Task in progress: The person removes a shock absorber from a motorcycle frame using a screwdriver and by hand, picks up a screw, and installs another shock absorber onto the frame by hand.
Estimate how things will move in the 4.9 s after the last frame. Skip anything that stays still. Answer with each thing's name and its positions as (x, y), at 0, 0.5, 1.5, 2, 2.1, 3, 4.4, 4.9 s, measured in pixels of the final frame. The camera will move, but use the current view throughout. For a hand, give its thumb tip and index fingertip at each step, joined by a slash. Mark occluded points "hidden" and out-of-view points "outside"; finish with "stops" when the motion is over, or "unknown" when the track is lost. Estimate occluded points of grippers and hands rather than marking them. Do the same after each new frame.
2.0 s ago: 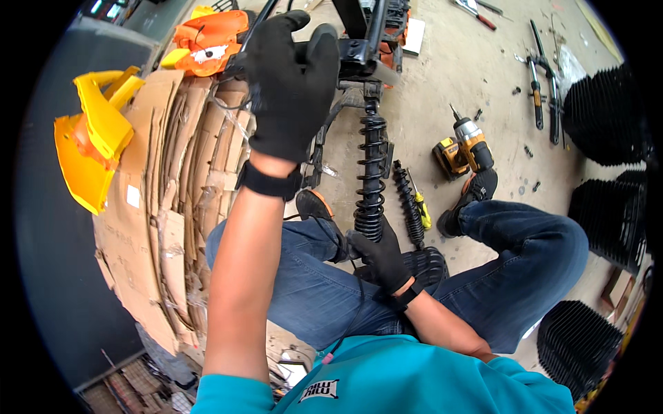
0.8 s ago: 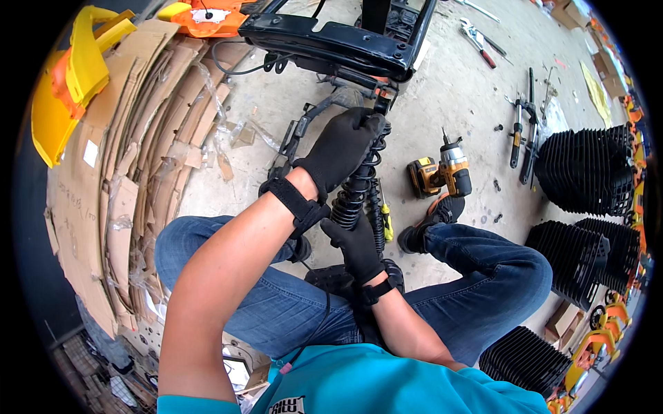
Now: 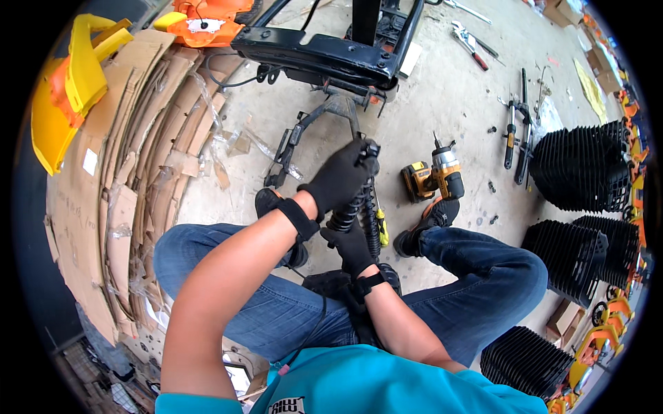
black coil-spring shock absorber: (352, 197) (359, 205) (336, 204) (273, 143) (274, 142) (284, 98) (290, 99) (289, 99)
left hand: (374, 161)/(374, 148) (369, 190)/(364, 168) (330, 147)/(320, 144) (269, 88)/(272, 86) (273, 91)/(273, 87) (277, 95)/(282, 75) (269, 87)/(283, 75) (273, 88)/(281, 80)
right hand: (323, 231)/(332, 219) (345, 219)/(350, 206) (317, 189)/(324, 185) (258, 134)/(270, 125) (260, 133)/(270, 124) (273, 143)/(280, 120) (273, 144)/(275, 122) (264, 151)/(273, 125)

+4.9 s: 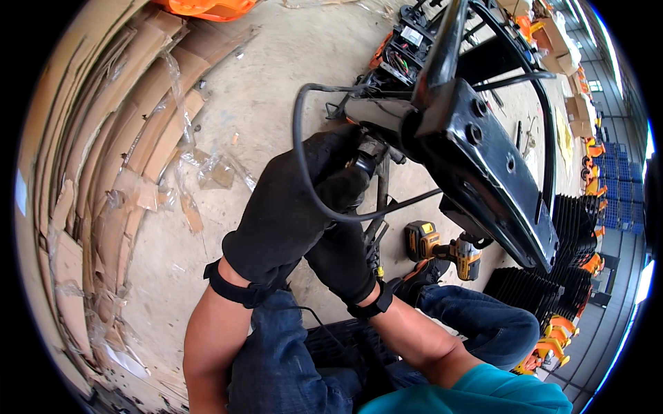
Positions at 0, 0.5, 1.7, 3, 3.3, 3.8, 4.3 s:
black coil-spring shock absorber: (357, 174) (331, 215) (314, 213) (299, 233) (325, 182) (318, 202) (315, 204)
left hand: (364, 173)/(357, 141) (348, 161)/(347, 130) (317, 267)/(296, 188) (305, 251)/(298, 227) (309, 256)/(303, 232) (312, 246)/(301, 225) (313, 245)/(301, 225)
right hand: (290, 235)/(304, 192) (298, 232)/(318, 176) (315, 209)/(308, 197) (251, 226)/(254, 213) (277, 294)/(284, 283) (320, 164)/(330, 143) (329, 164)/(333, 153)

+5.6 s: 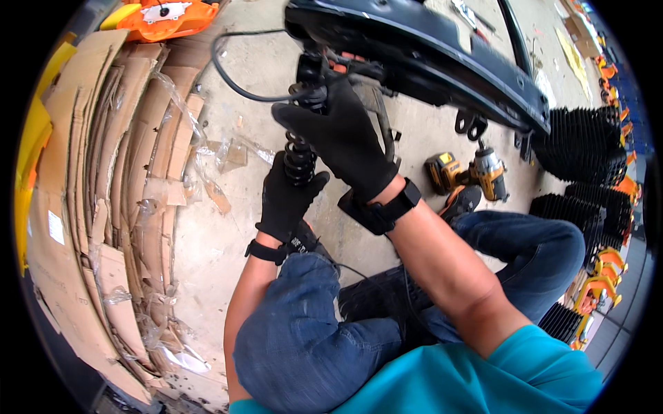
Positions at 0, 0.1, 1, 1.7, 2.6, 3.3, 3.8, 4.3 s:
black coil-spring shock absorber: (301, 140) (305, 129) (308, 136) (308, 126) (306, 109) (319, 130) stops
left hand: (326, 175)/(305, 159) (325, 176)/(305, 158) (319, 103)/(308, 82) (315, 87)/(304, 80) (302, 81)/(303, 66) (313, 82)/(305, 74) (311, 85)/(297, 76) (312, 106)/(305, 88)
right hand: (285, 112)/(298, 92) (289, 130)/(301, 102) (280, 161)/(289, 140) (277, 150)/(290, 126) (283, 135)/(290, 111) (337, 174)/(335, 166) (327, 173)/(325, 162) (342, 193)/(339, 186)

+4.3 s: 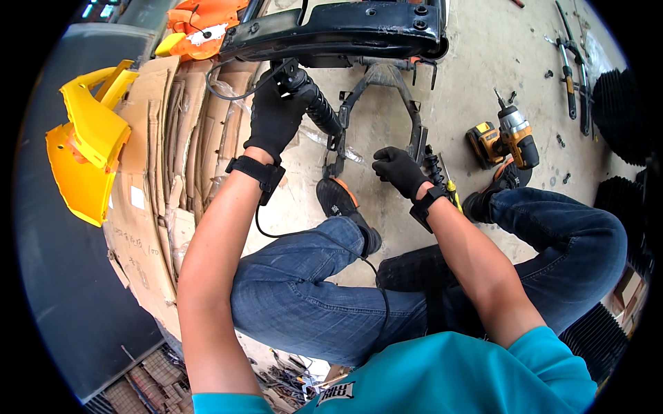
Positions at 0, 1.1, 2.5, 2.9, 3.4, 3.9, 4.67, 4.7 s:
black bolt: (568, 174) (568, 174) (574, 160) (629, 159) (385, 183) (365, 172) (382, 180) (383, 179)
small black lock nut with teal insert: hidden hidden hidden (600, 128) (435, 151) (409, 164) (383, 179) (381, 176)
left hand: (311, 90)/(304, 77) (332, 148)/(331, 131) (440, 196)/(438, 170) (496, 227)/(524, 140) (392, 188)/(383, 133) (368, 161)/(375, 122) (377, 161)/(384, 130) (376, 160)/(382, 130)

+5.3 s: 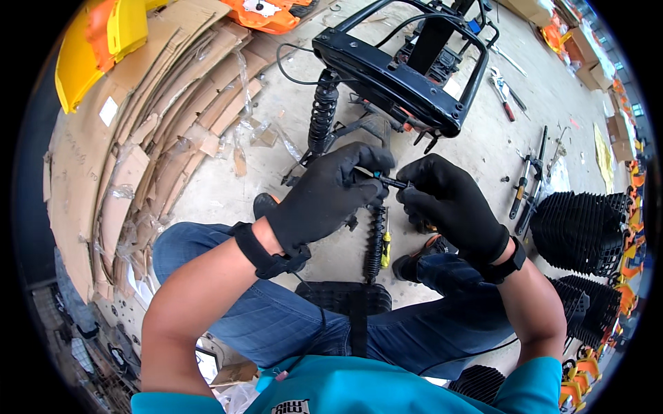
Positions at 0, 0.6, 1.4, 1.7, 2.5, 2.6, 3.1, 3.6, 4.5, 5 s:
black bolt: (387, 180) (397, 183) (401, 191) (390, 193) (393, 190) (392, 190) (391, 191) (395, 188) (386, 197) (373, 199)
small black lock nut with teal insert: (377, 175) hidden hidden (374, 188) (377, 186) (378, 185) (377, 187) (380, 180) (387, 188) (390, 192)
left hand: (378, 178)/(389, 156) (382, 185)/(390, 176) (385, 172)/(391, 165) (378, 164)/(389, 175) (379, 170)/(384, 176) (376, 166)/(383, 176) (375, 162)/(380, 186) (374, 161)/(381, 177) (386, 170)/(387, 199) (374, 153)/(391, 197)
right hand: (405, 195)/(401, 181) (411, 196)/(407, 179) (404, 206)/(405, 190) (402, 210)/(406, 192) (407, 207)/(407, 190) (405, 208)/(406, 190) (404, 209)/(405, 192) (408, 204)/(408, 189) (395, 205)/(395, 179) (401, 204)/(405, 193)

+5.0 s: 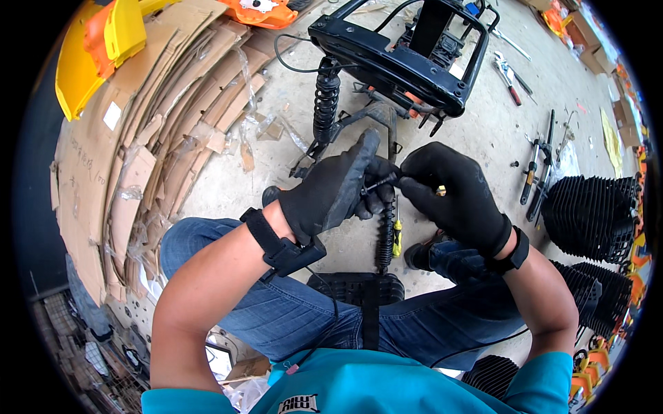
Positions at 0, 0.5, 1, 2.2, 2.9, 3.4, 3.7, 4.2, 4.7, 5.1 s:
black bolt: (379, 184) (393, 167) (395, 164) (296, 68) (326, 67) (324, 67) (327, 69) hidden hidden hidden
small black lock nut with teal insert: (397, 176) (418, 161) (421, 155) (395, 151) hidden hidden hidden hidden (358, 81) (352, 81)
left hand: (378, 137)/(398, 182) (386, 175)/(398, 155) (389, 174)/(397, 153) (284, 62)/(292, 57) (315, 60)/(323, 54) (317, 64)/(322, 55) (316, 64)/(323, 56) (318, 66)/(324, 58) (319, 71)/(325, 60) (309, 82)/(318, 69)
right hand: (408, 187)/(412, 176) (420, 170)/(414, 140) (424, 171)/(416, 138) (396, 160)/(390, 142) (363, 92)/(366, 81) (367, 94)/(368, 82) (365, 92)/(366, 83) (345, 90)/(349, 76) (350, 95)/(353, 86) (346, 94)/(351, 82)

